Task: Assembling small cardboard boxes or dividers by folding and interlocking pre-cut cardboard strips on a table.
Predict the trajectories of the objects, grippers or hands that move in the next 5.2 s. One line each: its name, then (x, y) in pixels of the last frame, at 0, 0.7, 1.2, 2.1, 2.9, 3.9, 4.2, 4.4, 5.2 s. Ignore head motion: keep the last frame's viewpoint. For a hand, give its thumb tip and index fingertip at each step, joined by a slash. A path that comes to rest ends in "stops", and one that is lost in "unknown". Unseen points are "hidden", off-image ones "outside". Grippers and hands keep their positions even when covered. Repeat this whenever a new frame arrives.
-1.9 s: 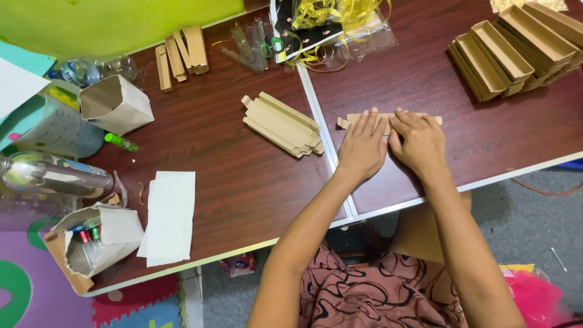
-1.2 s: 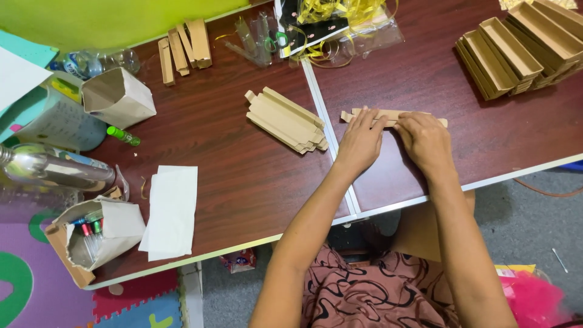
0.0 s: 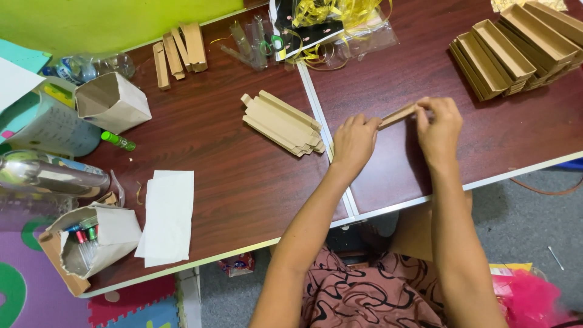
narrow brown cardboard tray blank: (394, 118) (390, 145) (390, 150) (391, 154) (392, 153) (402, 132) (393, 142) (393, 145) (391, 153)
left hand: (376, 132)/(379, 125) (390, 138)/(393, 122) (395, 143)/(393, 114) (392, 144)/(394, 114) (391, 141)/(389, 113) (388, 155)/(396, 131) (389, 137)/(392, 125) (392, 141)/(389, 115) (392, 143)/(389, 121)
right hand: (417, 109)/(417, 105) (397, 122)/(399, 109) (399, 122)/(395, 115) (397, 120)/(399, 115) (397, 115)/(395, 114) (420, 112)/(429, 109) (397, 123)/(402, 111) (395, 124)/(400, 112) (398, 125)/(399, 116)

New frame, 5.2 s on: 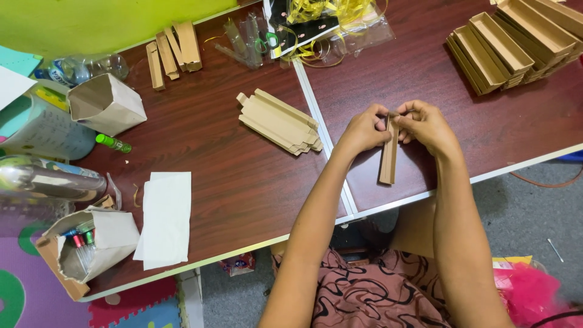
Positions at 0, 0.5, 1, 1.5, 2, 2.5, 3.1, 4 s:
narrow brown cardboard tray blank: (390, 149) (389, 149) (392, 150) (399, 144) (400, 126) (403, 126) (395, 113) (399, 123)
left hand: (391, 139)/(387, 116) (386, 138)/(387, 115) (391, 138)/(389, 116) (382, 128)/(384, 116) (376, 127)/(382, 115) (395, 133)/(398, 129) (386, 127)/(402, 115) (373, 129)/(375, 117)
right hand: (396, 119)/(397, 111) (393, 121)/(394, 116) (394, 118)/(393, 115) (388, 129)/(397, 108) (398, 137)/(398, 124) (413, 133)/(411, 128) (408, 140)/(411, 135) (421, 135)/(422, 129)

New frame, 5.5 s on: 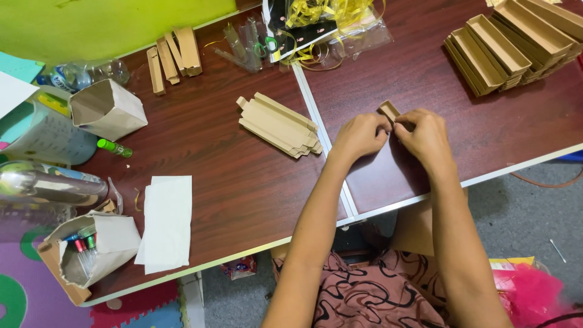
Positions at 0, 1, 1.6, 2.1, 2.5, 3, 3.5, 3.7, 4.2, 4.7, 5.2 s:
narrow brown cardboard tray blank: (403, 126) (396, 127) (387, 125) (399, 113) (417, 117) (392, 123) (385, 123) (381, 118) (386, 108) (409, 108) (394, 120)
left hand: (383, 132)/(388, 132) (389, 134)/(388, 131) (393, 133)/(396, 130) (395, 134)/(399, 131) (392, 135)/(389, 134) (372, 128)/(372, 127) (384, 131)/(386, 127) (382, 127)/(384, 123) (387, 129)/(394, 127) (394, 130)/(392, 128) (360, 126)/(362, 124)
right hand: (395, 125)/(396, 122) (400, 135)/(403, 132) (407, 141)/(413, 139) (401, 148)/(402, 144) (404, 138)/(405, 127) (403, 130)/(408, 128) (399, 135)/(407, 135) (395, 141)/(400, 137) (394, 141)/(396, 137) (400, 139)/(403, 129) (422, 129)/(416, 125)

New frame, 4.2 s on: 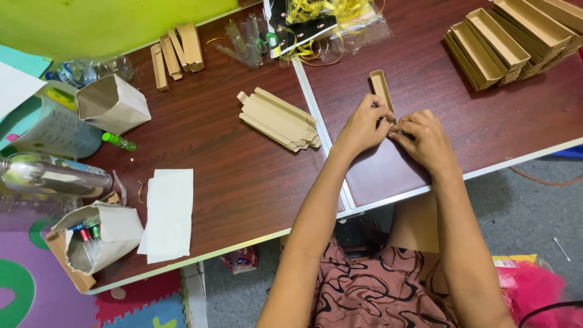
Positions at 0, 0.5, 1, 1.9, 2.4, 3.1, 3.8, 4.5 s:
narrow brown cardboard tray blank: (383, 103) (407, 103) (392, 114) (383, 116) (389, 116) (393, 114) stops
left hand: (385, 123)/(392, 121) (392, 125)/(390, 123) (359, 121)/(360, 118) (395, 127)/(395, 122) (390, 122)/(390, 119) (367, 117)/(369, 114) (368, 119)/(374, 117) (385, 122)/(387, 118)
right hand: (392, 136)/(393, 131) (398, 134)/(401, 123) (420, 124)/(414, 119) (406, 130)/(408, 127) (408, 124)/(409, 123) (408, 124)/(410, 120) (404, 126)/(405, 121) (396, 131)/(400, 127)

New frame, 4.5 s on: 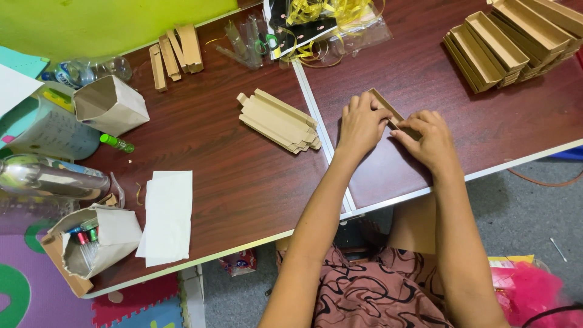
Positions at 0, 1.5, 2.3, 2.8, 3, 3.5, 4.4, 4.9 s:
left hand: (385, 123)/(388, 119) (378, 125)/(384, 121) (387, 125)/(387, 122) (371, 123)/(385, 106) (364, 124)/(384, 102) (360, 120)/(366, 99) (381, 128)/(385, 125) (377, 124)/(383, 123)
right hand: (396, 132)/(400, 128) (417, 126)/(425, 117) (404, 128)/(405, 126) (404, 128)/(405, 124) (402, 128)/(403, 125) (403, 128)/(404, 124) (400, 130)/(401, 124) (404, 128)/(406, 125)

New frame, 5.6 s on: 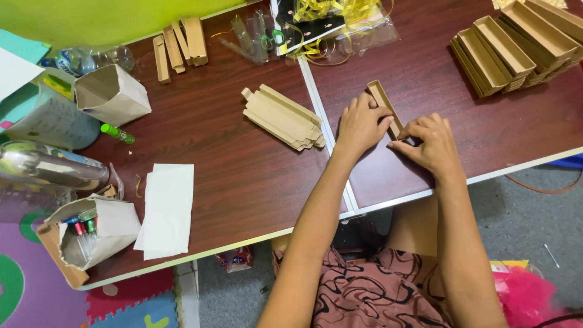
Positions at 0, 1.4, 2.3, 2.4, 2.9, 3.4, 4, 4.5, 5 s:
narrow brown cardboard tray blank: (388, 112) (399, 120) (396, 122) (395, 121) (395, 122) (394, 121) (392, 120) (384, 113) (400, 105)
left hand: (390, 120)/(389, 115) (374, 124)/(379, 124) (385, 128)/(390, 127) (378, 123)/(383, 121) (371, 122)/(379, 116) (384, 127)/(393, 123) (381, 120)/(385, 121) (387, 126)/(390, 122) (399, 130)/(394, 126)
right hand: (391, 144)/(401, 139) (413, 130)/(420, 120) (405, 130)/(406, 127) (404, 130)/(407, 126) (403, 130)/(404, 127) (403, 131)/(400, 125) (406, 130)/(410, 127) (401, 134)/(405, 132) (396, 142)/(404, 130)

